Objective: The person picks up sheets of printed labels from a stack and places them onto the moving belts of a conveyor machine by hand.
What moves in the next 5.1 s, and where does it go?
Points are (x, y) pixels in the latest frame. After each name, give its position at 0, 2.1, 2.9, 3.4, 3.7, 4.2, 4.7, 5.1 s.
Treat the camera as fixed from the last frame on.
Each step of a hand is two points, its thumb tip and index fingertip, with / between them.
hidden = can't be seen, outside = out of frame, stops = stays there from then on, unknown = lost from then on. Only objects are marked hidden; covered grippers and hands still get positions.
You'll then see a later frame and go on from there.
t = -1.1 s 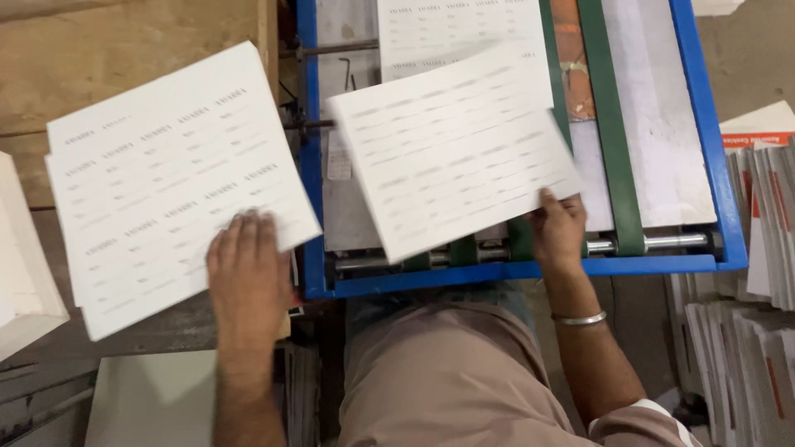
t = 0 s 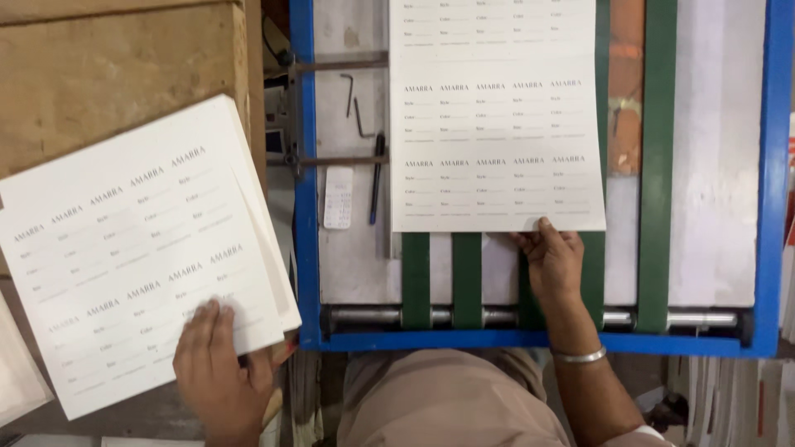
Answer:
white printed label sheet: (497, 147) outside outside outside outside hidden hidden hidden
white printed label sheet: (137, 267) hidden (507, 55) (500, 10) outside outside outside hidden
white printed label sheet: hidden hidden (166, 191) (161, 245) (169, 259) (170, 267) (520, 109) (525, 22)
white printed label sheet: hidden hidden hidden hidden hidden hidden (171, 260) (180, 281)

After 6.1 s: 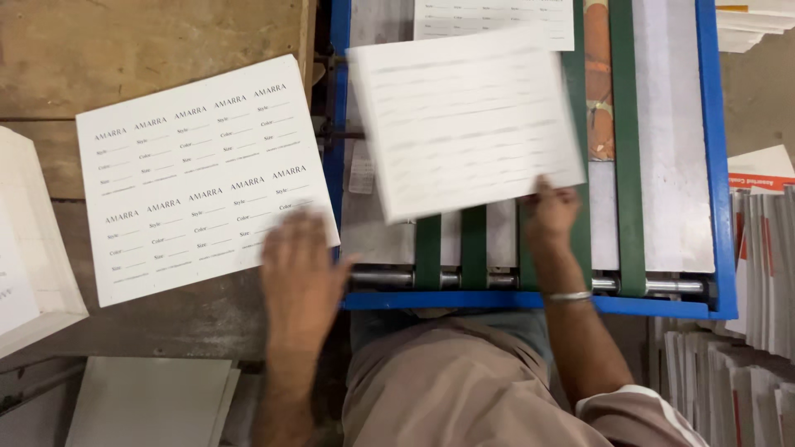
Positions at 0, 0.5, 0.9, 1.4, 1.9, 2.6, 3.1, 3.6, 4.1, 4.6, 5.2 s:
white printed label sheet: (466, 122) (490, 78) (495, 61) (495, 61) (495, 61) hidden hidden hidden hidden hidden hidden
white printed label sheet: (205, 180) (203, 190) (194, 192) (386, 143) (494, 125) (476, 93) (476, 93) hidden hidden hidden hidden
white printed label sheet: hidden hidden hidden (214, 198) (256, 174) (229, 204) (481, 147) (492, 139) (491, 89) stops
white printed label sheet: hidden hidden hidden hidden hidden hidden (178, 217) (187, 217) (182, 224) (215, 224) (524, 181)
white printed label sheet: hidden hidden hidden hidden hidden hidden hidden hidden hidden (85, 213) (188, 182)
left hand: (356, 253)/(326, 213) (304, 249)/(299, 230) (294, 264)/(285, 233) (386, 265)/(368, 228) (283, 263)/(270, 238) (271, 269)/(266, 250) (320, 247)/(306, 209) (302, 254)/(294, 221) (299, 243)/(270, 222) (297, 251)/(294, 213) (281, 239)/(270, 212)
right hand: (539, 174)/(543, 172) (546, 121)/(542, 117) (528, 147)/(520, 148) (486, 204)/(481, 209) (562, 171)/(558, 173) (510, 173)/(500, 166) (554, 186)/(552, 181) (554, 173)/(551, 167) (548, 155)/(542, 156) (444, 247)/(430, 223) (569, 193)/(569, 189)

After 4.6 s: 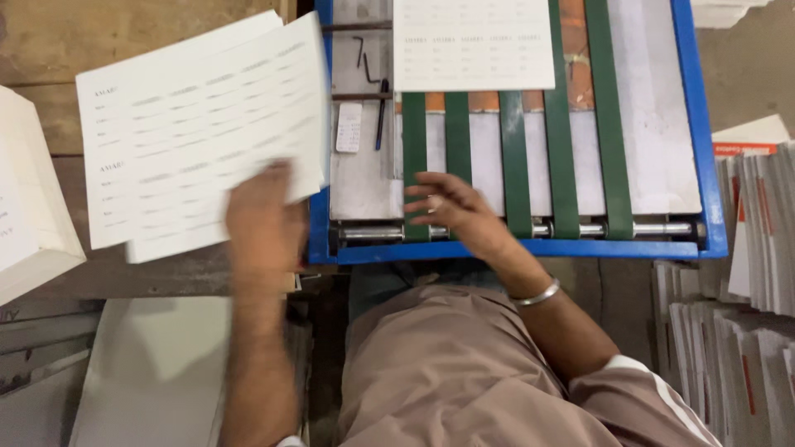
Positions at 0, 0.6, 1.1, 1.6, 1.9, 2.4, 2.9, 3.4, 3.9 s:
white printed label sheet: (224, 143) (495, 94) (475, 62) (439, 14) (439, 14) (439, 14) (439, 14) hidden hidden
white printed label sheet: (112, 155) (201, 131) (215, 136) (210, 137) (312, 147) (491, 119) (470, 85) (461, 35) (461, 35)
white printed label sheet: hidden hidden hidden hidden (151, 140) (202, 131) (205, 136) (210, 137) (305, 127)
left hand: (300, 203)/(297, 166) (286, 196)/(275, 170) (299, 201)/(292, 182) (280, 213)/(279, 179) (385, 215)/(378, 178) (297, 193)/(287, 171) (307, 207)/(288, 184) (298, 218)/(289, 188) (396, 208)/(382, 171)
right hand: (437, 195)/(424, 178) (561, 156)/(561, 153) (547, 125)/(544, 121) (512, 173)/(506, 169) (418, 204)/(406, 191) (559, 175)/(558, 169) (535, 146)/(530, 143) (526, 153)/(519, 152) (412, 192)/(402, 178)

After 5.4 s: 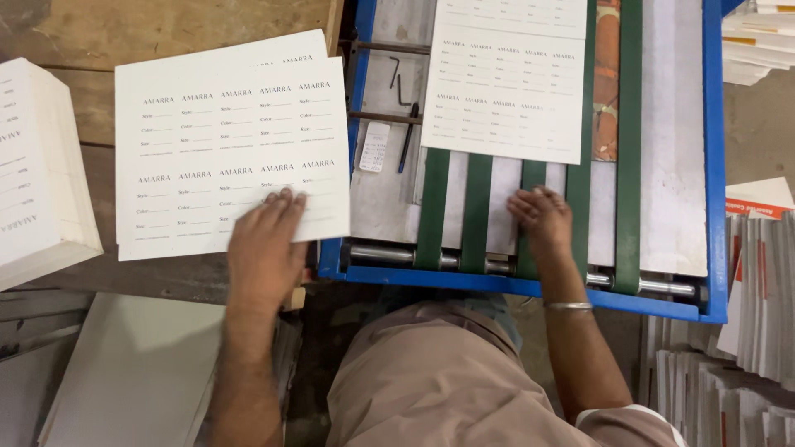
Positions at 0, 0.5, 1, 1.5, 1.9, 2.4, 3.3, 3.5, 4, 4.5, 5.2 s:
white printed label sheet: (232, 159) (356, 168) (511, 173) (511, 119) (502, 84) (502, 84) (502, 84) (502, 84) hidden hidden hidden
white printed label sheet: hidden (181, 136) (234, 134) (239, 144) (234, 147) (332, 174) (507, 130) (504, 108) (535, 51) stops
white printed label sheet: hidden hidden hidden hidden hidden (172, 136) (235, 142) (233, 141) (237, 147) (410, 159) (525, 145)
white printed label sheet: hidden hidden hidden hidden hidden hidden hidden hidden hidden (209, 133) (239, 138)
left hand: (303, 231)/(299, 195) (408, 244)/(389, 203) (312, 206)/(307, 186) (315, 212)/(312, 193) (313, 216)/(312, 198) (417, 242)/(410, 211) (309, 209)/(303, 187) (309, 211)/(303, 190) (308, 215)/(305, 190) (394, 234)/(376, 203) (305, 205)/(304, 191)
right hand: (534, 188)/(530, 182) (471, 206)/(462, 201) (569, 231)/(568, 227) (559, 172)/(556, 166) (553, 184)/(545, 182) (438, 219)/(424, 206) (559, 184)/(556, 181) (555, 165)/(550, 163) (518, 193)/(515, 188) (497, 202)/(491, 195) (558, 200)/(556, 196)

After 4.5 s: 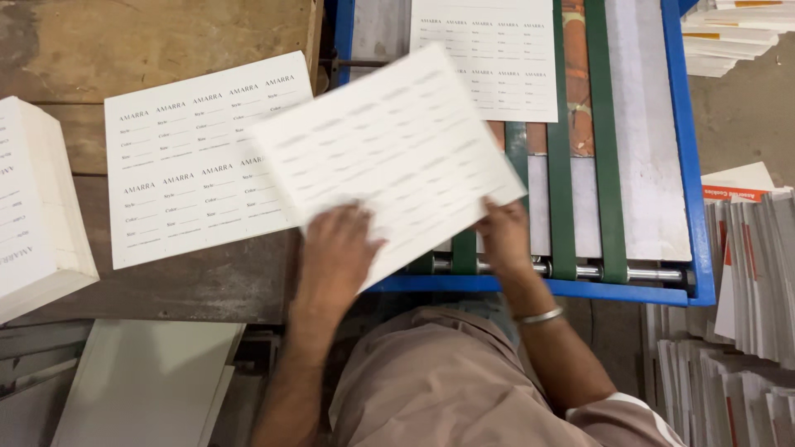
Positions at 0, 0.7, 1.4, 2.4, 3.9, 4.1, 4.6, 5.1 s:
white printed label sheet: (385, 168) (492, 145) (474, 56) (474, 56) hidden hidden hidden hidden
white printed label sheet: (199, 159) (228, 161) (229, 163) (473, 136) (495, 49) (495, 49) (495, 49) hidden
white printed label sheet: hidden hidden hidden (226, 162) (422, 169) (508, 160) (489, 129) (501, 61)
white printed label sheet: hidden hidden hidden hidden (213, 156) (222, 159) (230, 159) (238, 153)
left hand: (385, 243)/(365, 213) (296, 221)/(295, 207) (299, 234)/(297, 210) (345, 238)/(323, 202) (366, 241)/(342, 204) (301, 216)/(292, 193) (301, 215)/(298, 206) (292, 232)/(287, 199)
right hand: (485, 204)/(479, 198) (546, 198)/(544, 194) (543, 170)/(536, 171) (537, 194)/(537, 191) (509, 202)/(504, 200) (554, 212)/(552, 209) (533, 182)/(529, 178) (520, 198)/(514, 196)

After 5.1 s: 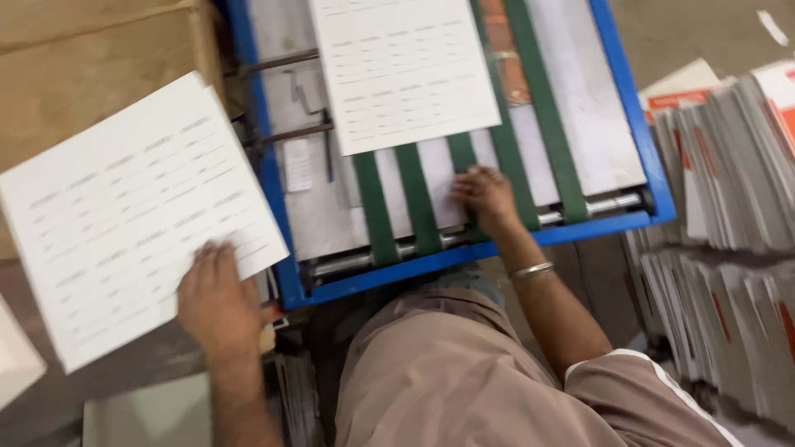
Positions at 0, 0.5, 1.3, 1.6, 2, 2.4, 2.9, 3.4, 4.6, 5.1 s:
white printed label sheet: (143, 221) (273, 204) (413, 122) (405, 102) (335, 72) (335, 72) (335, 72) (335, 72) hidden hidden
white printed label sheet: hidden (163, 148) (152, 215) (152, 219) (137, 232) (282, 205) (437, 149) (424, 109) (375, 10) (375, 10)
white printed label sheet: hidden hidden hidden hidden hidden (91, 238) (148, 226) (159, 237) (313, 184) (435, 136)
white printed label sheet: hidden hidden hidden hidden hidden hidden hidden hidden (135, 246) (174, 232)
left hand: (242, 274)/(226, 244) (329, 258)/(312, 225) (244, 259)/(240, 239) (248, 261)/(240, 243) (247, 275)/(226, 247) (375, 243)/(356, 208) (242, 255)/(232, 232) (259, 260)/(253, 247) (357, 263)/(329, 231) (259, 276)/(252, 250)
right hand: (473, 167)/(467, 165) (351, 243)/(337, 227) (495, 160)/(488, 158) (479, 136)/(470, 137) (468, 160)/(462, 160) (391, 217)/(377, 208) (509, 180)/(508, 177) (485, 145)/(480, 144) (429, 191)/(423, 193) (506, 171)/(510, 166)

